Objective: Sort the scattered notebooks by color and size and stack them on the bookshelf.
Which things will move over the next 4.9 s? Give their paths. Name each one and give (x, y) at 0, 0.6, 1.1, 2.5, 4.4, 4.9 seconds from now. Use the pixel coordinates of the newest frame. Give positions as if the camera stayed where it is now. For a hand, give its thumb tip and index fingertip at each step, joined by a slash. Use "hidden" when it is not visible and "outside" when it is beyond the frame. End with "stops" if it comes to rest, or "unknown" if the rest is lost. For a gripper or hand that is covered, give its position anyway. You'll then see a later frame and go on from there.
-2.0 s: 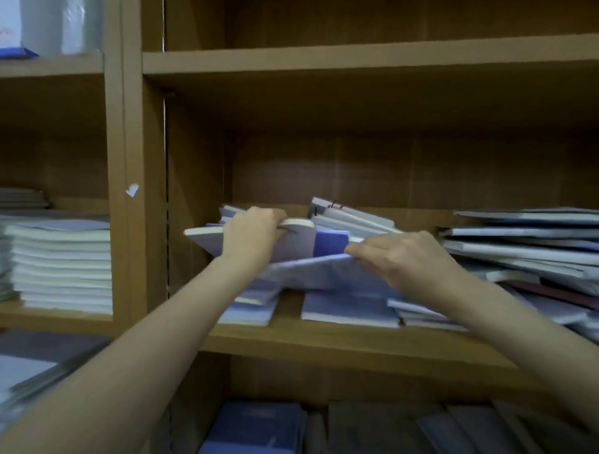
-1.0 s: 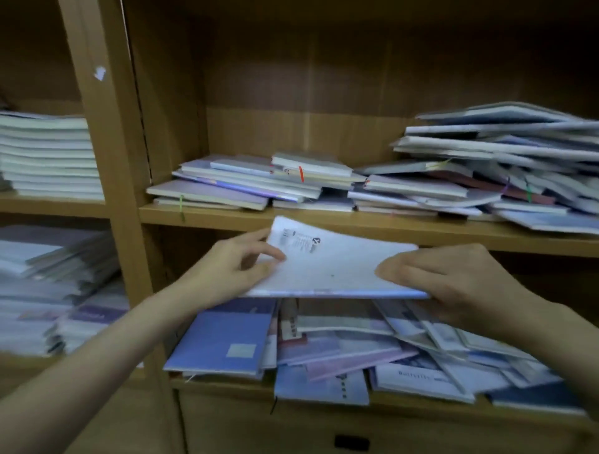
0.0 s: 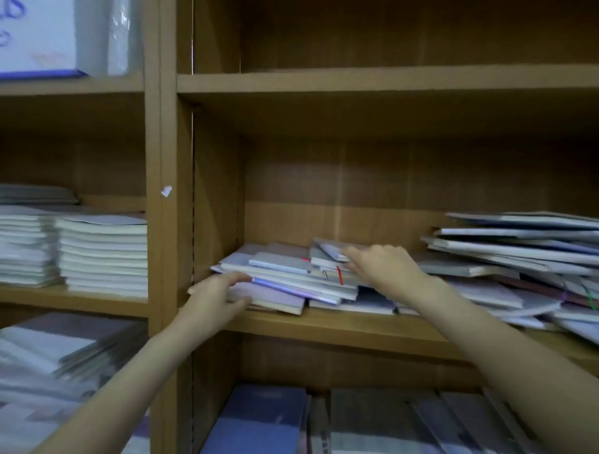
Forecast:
small pale notebook with barcode: (339, 250) (330, 240) (350, 216) (346, 227) (373, 268) (373, 268)
bunch of small notebooks with red ribbon: (333, 265) (327, 248) (348, 234) (345, 243) (363, 283) (363, 283)
blue 'Ncounter Encourage' notebook: hidden hidden hidden (299, 278) outside outside
white grid-pattern notebook: hidden hidden hidden (311, 290) outside (379, 440)
left hand: (252, 293)/(254, 272) (269, 271)/(266, 244) (319, 263)/(312, 257) (289, 261)/(304, 251) outside (222, 429)/(243, 414)
right hand: (345, 256)/(344, 243) (324, 252)/(321, 227) (345, 230)/(346, 211) (347, 241)/(345, 222) outside/(552, 413) outside/(347, 448)

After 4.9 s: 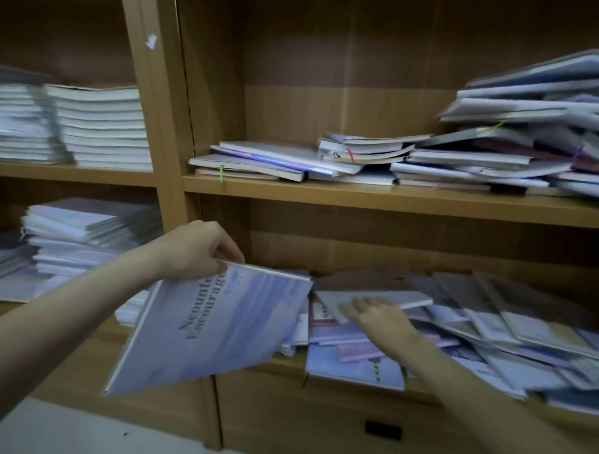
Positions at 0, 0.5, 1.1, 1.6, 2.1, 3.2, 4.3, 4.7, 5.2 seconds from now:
blue 'Ncounter Encourage' notebook: (215, 323) (259, 314) (404, 292) (364, 298) (363, 298) (261, 302) (274, 263) (268, 272) (266, 295)
white grid-pattern notebook: (370, 295) (326, 315) (326, 315) (326, 315) (315, 311) (272, 346) (281, 267) (281, 278) (281, 271)
periwinkle notebook with white label: (267, 298) (267, 298) (267, 298) (267, 298) (267, 298) hidden (281, 276) (282, 288) (221, 339)
left hand: (229, 264)/(247, 257) (265, 254)/(286, 251) (272, 311)/(281, 292) (259, 339)/(284, 309) (252, 365)/(263, 325) (264, 375)/(265, 323) (276, 279)/(269, 258) (279, 292)/(276, 265) (262, 369)/(279, 318)
right hand: (373, 321)/(341, 300) (331, 310)/(330, 290) (450, 296)/(458, 293) (394, 314)/(403, 297) (366, 337)/(349, 315) (303, 339)/(300, 326) (327, 336)/(332, 308) (331, 343)/(333, 312) (331, 347)/(332, 313)

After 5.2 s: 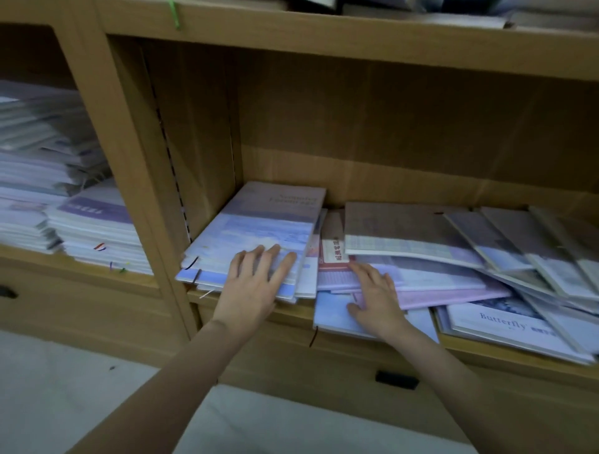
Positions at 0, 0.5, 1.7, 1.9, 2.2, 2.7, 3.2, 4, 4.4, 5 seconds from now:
blue 'Ncounter Encourage' notebook: (262, 229) (278, 178) (278, 181) (277, 179) (262, 207) (277, 197) (213, 239) stops
periwinkle notebook with white label: (208, 279) (284, 197) (266, 204) (257, 202) (276, 232) (289, 218) (220, 289) stops
dark red notebook with white label: (331, 243) (331, 243) (275, 243) (275, 248) (291, 311) (293, 308) (412, 275) (290, 255) (287, 247) (293, 235)
left hand: (259, 319)/(281, 259) (273, 221)/(265, 173) (270, 224)/(267, 176) (268, 222)/(265, 174) (272, 249)/(282, 205) (272, 247)/(276, 197) (235, 292)/(251, 253) (289, 279)/(244, 259) (232, 230)/(205, 207) (273, 292)/(293, 256)
right hand: (346, 296)/(349, 254) (340, 296)/(344, 274) (332, 252)/(325, 254) (338, 256)/(321, 248) (374, 309)/(361, 291) (372, 297)/(352, 291) (503, 232)/(490, 217) (348, 311)/(342, 264) (353, 280)/(342, 270) (433, 293)/(417, 278)

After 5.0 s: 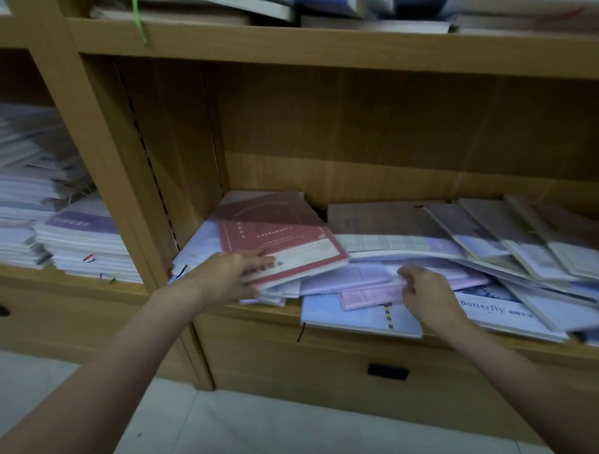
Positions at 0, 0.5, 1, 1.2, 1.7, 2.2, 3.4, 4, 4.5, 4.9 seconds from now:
dark red notebook with white label: (276, 236) (266, 230) (262, 230) (262, 224) (254, 210) (302, 236) stops
white and lilac 'Prose Poet' notebook: (360, 276) (360, 276) (335, 275) (325, 272) (308, 259) (338, 323) (312, 246) (314, 255) (242, 243) (243, 235)
left hand: (258, 292)/(277, 256) (276, 294)/(284, 239) (282, 295)/(279, 243) (279, 287)/(276, 237) (267, 263)/(264, 214) (262, 299)/(270, 256) (252, 309)/(243, 284) (345, 303)/(301, 269) (239, 266)/(225, 235) (304, 286)/(296, 248)
right hand: (414, 283)/(399, 270) (391, 265)/(386, 265) (356, 319)/(347, 289) (371, 323)/(358, 298) (377, 292)/(363, 277) (446, 328)/(411, 296) (322, 311)/(314, 274) (382, 304)/(359, 257) (382, 295)/(368, 253) (388, 277)/(386, 244)

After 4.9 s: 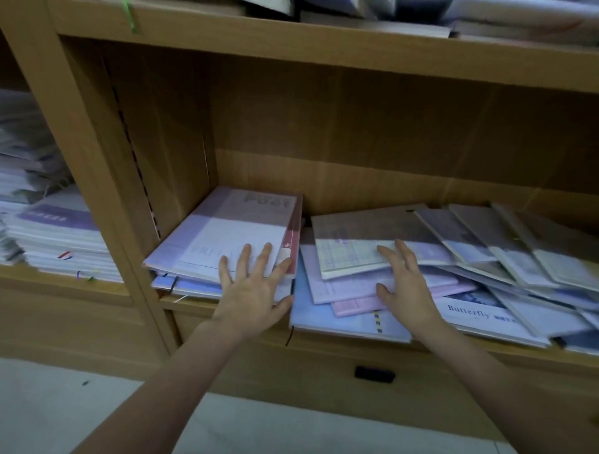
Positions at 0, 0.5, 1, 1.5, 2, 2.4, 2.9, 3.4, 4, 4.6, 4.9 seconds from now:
white and lilac 'Prose Poet' notebook: (232, 234) (189, 229) stops
plaid 'Happy Smile' notebook: (374, 240) (390, 240) (419, 290) (438, 287) (262, 238) (255, 229) (245, 230) stops
small blue notebook with cursive lettering: hidden (452, 237) (452, 237) (452, 237) (452, 237) (452, 237) (444, 238) (428, 280) (372, 288) (375, 336) (359, 280)
small blue landscape-cover notebook: hidden (498, 245) (498, 245) (498, 245) (498, 245) (498, 245) (503, 245) (483, 254) (434, 272) (397, 237) (379, 131)
left hand: (294, 288)/(286, 250) (285, 310)/(291, 250) (322, 312)/(312, 260) (335, 294)/(362, 259) (232, 276)/(254, 237) (302, 280)/(305, 247) (365, 277)/(368, 252) (428, 270)/(419, 262) (378, 280)/(371, 269) (378, 370)/(340, 276) (390, 299)/(309, 126)
right hand: (378, 281)/(377, 247) (374, 249)/(373, 247) (457, 296)/(485, 289) (449, 283)/(444, 272) (341, 261)/(335, 252) (407, 261)/(393, 259) (462, 273)/(467, 257) (484, 324)/(470, 275) (463, 303)/(458, 294) (455, 313)/(456, 245) (573, 176)/(523, 139)

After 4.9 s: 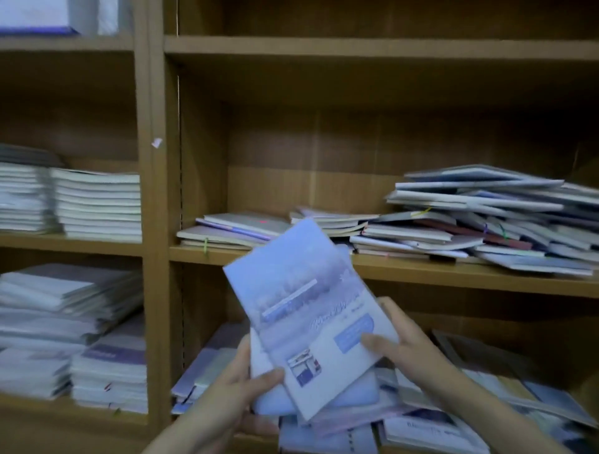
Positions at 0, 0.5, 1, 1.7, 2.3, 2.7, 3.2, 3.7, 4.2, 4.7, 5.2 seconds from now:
small blue notebook with cursive lettering: (299, 379) (314, 215) (314, 215) (314, 215) (314, 215) (314, 215) (314, 215) (314, 215) (314, 215) (314, 215) hidden
small blue landscape-cover notebook: (309, 314) (331, 205) (331, 205) (341, 210) (341, 210) (341, 210) (341, 210) (341, 210) (341, 210) (341, 210) hidden
mint plaid 'Dream Land' notebook: (251, 222) (251, 222) (251, 219) (275, 228) (248, 223) (315, 183) (287, 233) (234, 326) (301, 408) (254, 353) (254, 354)
purple balloon-cover notebook: (236, 230) (236, 230) (236, 224) (282, 245) (251, 240) (257, 237) (219, 247) (272, 250) (238, 435) (299, 343) (302, 345)
left hand: (297, 378)/(280, 317) (275, 210)/(274, 198) (311, 240)/(304, 223) (258, 238)/(258, 229) (233, 235)/(239, 246) (230, 250)/(235, 242) (216, 266)/(226, 252) (214, 350)/(211, 329) (270, 403)/(269, 391) (260, 400)/(268, 369) (288, 411)/(294, 366)
right hand: (359, 336)/(357, 318) (348, 202)/(363, 189) (335, 252)/(322, 217) (346, 217)/(329, 186) (280, 236)/(295, 244) (348, 145)/(342, 153) (336, 223)/(336, 223) (286, 345)/(298, 290) (333, 415)/(329, 387) (292, 390)/(291, 384) (314, 389)/(330, 365)

